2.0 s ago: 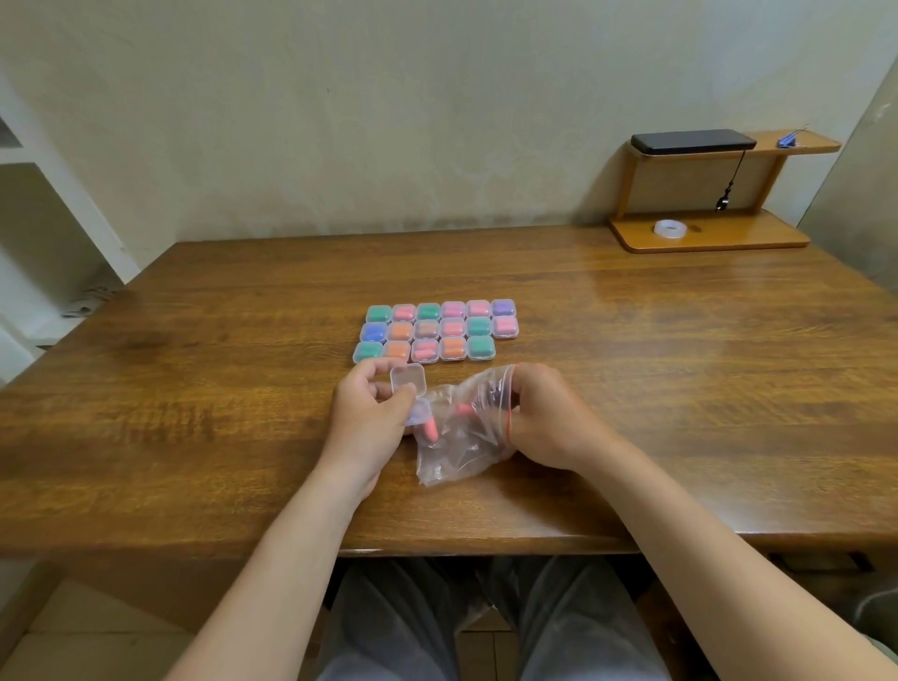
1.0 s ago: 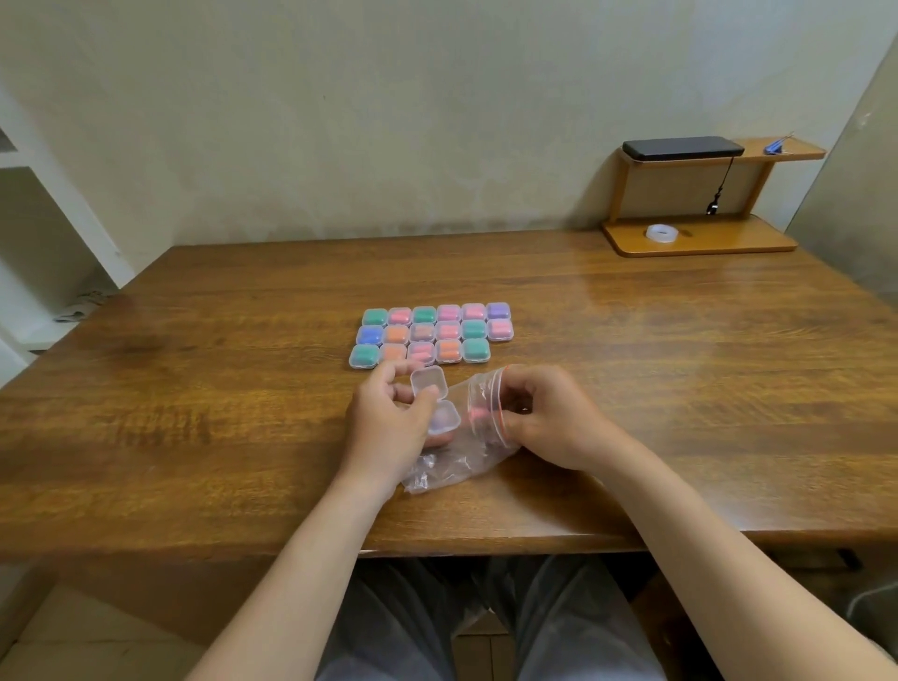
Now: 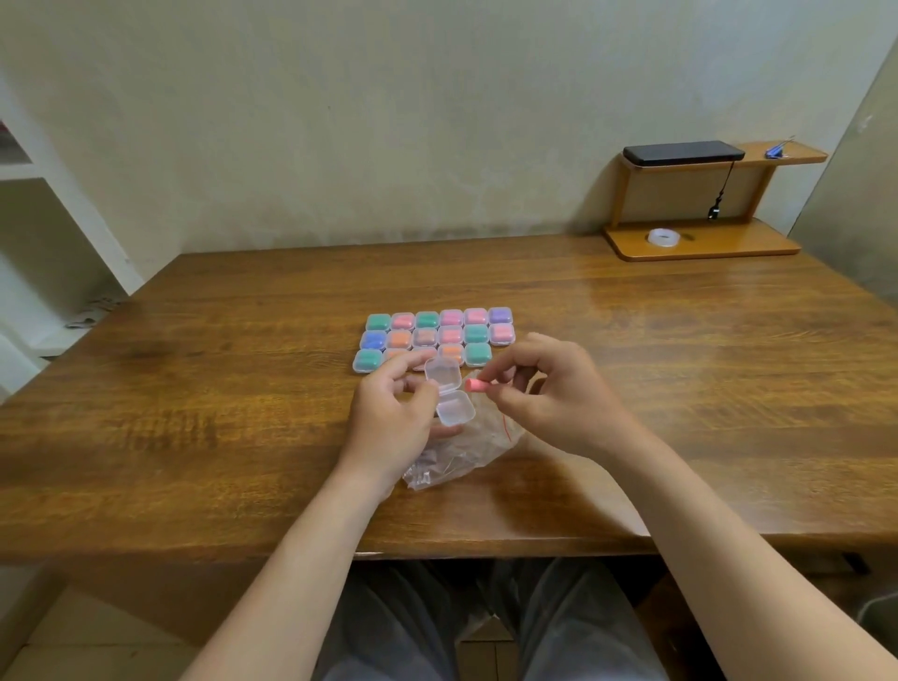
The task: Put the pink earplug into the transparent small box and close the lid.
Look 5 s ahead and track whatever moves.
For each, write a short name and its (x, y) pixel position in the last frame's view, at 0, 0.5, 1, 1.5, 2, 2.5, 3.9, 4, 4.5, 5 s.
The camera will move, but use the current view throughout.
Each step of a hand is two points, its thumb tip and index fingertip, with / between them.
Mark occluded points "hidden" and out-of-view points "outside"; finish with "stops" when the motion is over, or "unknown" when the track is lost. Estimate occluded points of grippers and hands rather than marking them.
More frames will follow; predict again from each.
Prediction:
small transparent hinged box: (449, 392) (455, 386) (401, 398) (384, 407) (404, 405) (413, 407) (409, 397) (411, 387) (444, 378) (455, 377)
pink earplug: (476, 385) (463, 400) (409, 406) (391, 414) (414, 412) (423, 414) (418, 402) (420, 390) (455, 381) (467, 381)
pink earplug: (446, 431) (446, 431) (446, 431) (446, 431) (446, 431) hidden (484, 413) (481, 416) (522, 382) (476, 388)
clear plastic zip bag: (466, 441) (466, 441) (466, 441) (434, 444) (444, 434) (444, 439) (456, 428) (455, 428) (470, 437) (470, 437)
left hand: (432, 380)/(438, 343) (453, 387)/(450, 343) (416, 403)/(400, 354) (395, 408)/(375, 367) (414, 408)/(397, 369) (428, 411)/(405, 373) (421, 393)/(398, 357) (422, 381)/(399, 347) (461, 375)/(432, 332) (462, 376)/(446, 332)
right hand: (478, 389)/(480, 384) (466, 399)/(461, 392) (510, 400)/(507, 387) (484, 431)/(470, 440) (446, 412)/(475, 451) (456, 442)/(472, 447) (505, 413)/(486, 412) (500, 415)/(481, 413) (531, 374)/(507, 366) (483, 387)/(482, 374)

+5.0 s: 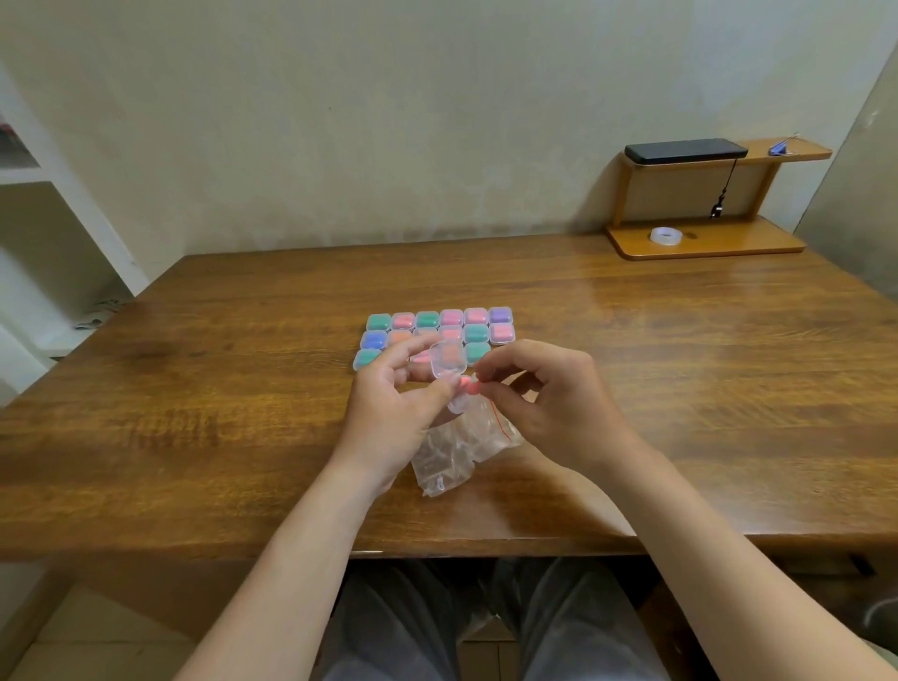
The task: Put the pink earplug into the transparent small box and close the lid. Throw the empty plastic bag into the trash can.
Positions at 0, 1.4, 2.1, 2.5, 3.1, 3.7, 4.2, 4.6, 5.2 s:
small transparent hinged box: (453, 376) (449, 384) (465, 370) (465, 368) (481, 355) (510, 352) stops
pink earplug: (464, 381) (448, 388) hidden hidden hidden hidden hidden hidden hidden
pink earplug: (473, 388) (453, 396) hidden hidden hidden hidden hidden hidden hidden
clear plastic zip bag: (462, 444) (462, 444) (462, 444) (462, 444) (462, 444) (483, 420) (483, 415) (487, 414) (669, 459)
left hand: (460, 376)/(444, 332) (439, 361)/(438, 337) (460, 386)/(463, 352) (464, 378)/(466, 354) (473, 371)/(465, 323) (473, 386)/(485, 379) (473, 386)/(486, 378) (470, 379)/(484, 382) (641, 391)/(643, 362)
right hand: (481, 386)/(479, 373) (484, 394)/(476, 351) (476, 376)/(474, 355) (481, 373)/(478, 353) (497, 359)/(496, 341) (517, 357)/(518, 348) (520, 361)/(513, 350) (534, 350)/(520, 340) (672, 384)/(658, 363)

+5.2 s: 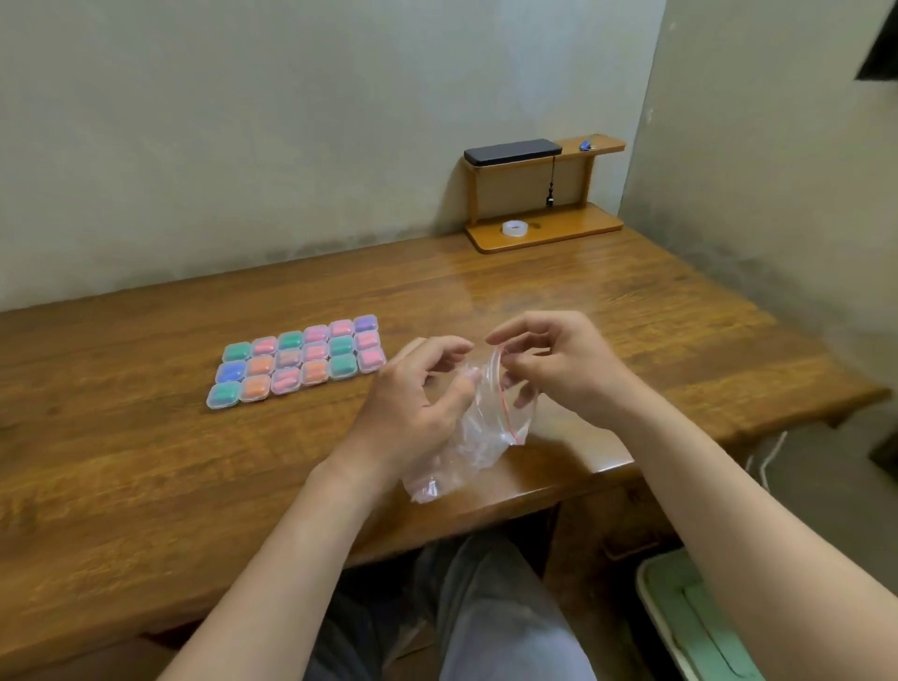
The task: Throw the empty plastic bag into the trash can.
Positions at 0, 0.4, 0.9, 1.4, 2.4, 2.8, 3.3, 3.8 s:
clear plastic zip bag: (474, 428) (706, 469) (833, 592) (709, 608) (705, 595) (727, 613) (797, 597) (797, 597)
green trash can lid: (697, 622) (697, 622) (697, 622) (719, 639) (747, 601) (753, 558) (757, 560) (748, 597)
left hand: (473, 372)/(474, 345) (738, 477)/(695, 353) (816, 569)/(810, 504) (692, 594)/(683, 555) (679, 586)/(672, 557) (699, 598)/(685, 573) (722, 567)/(697, 547) (691, 567)/(698, 564)
right hand: (507, 360)/(492, 343) (703, 384)/(684, 361) (847, 507)/(810, 484) (696, 633)/(709, 598) (751, 603)/(741, 577) (824, 580)/(799, 538) (833, 582)/(807, 538) (779, 608)/(763, 603)

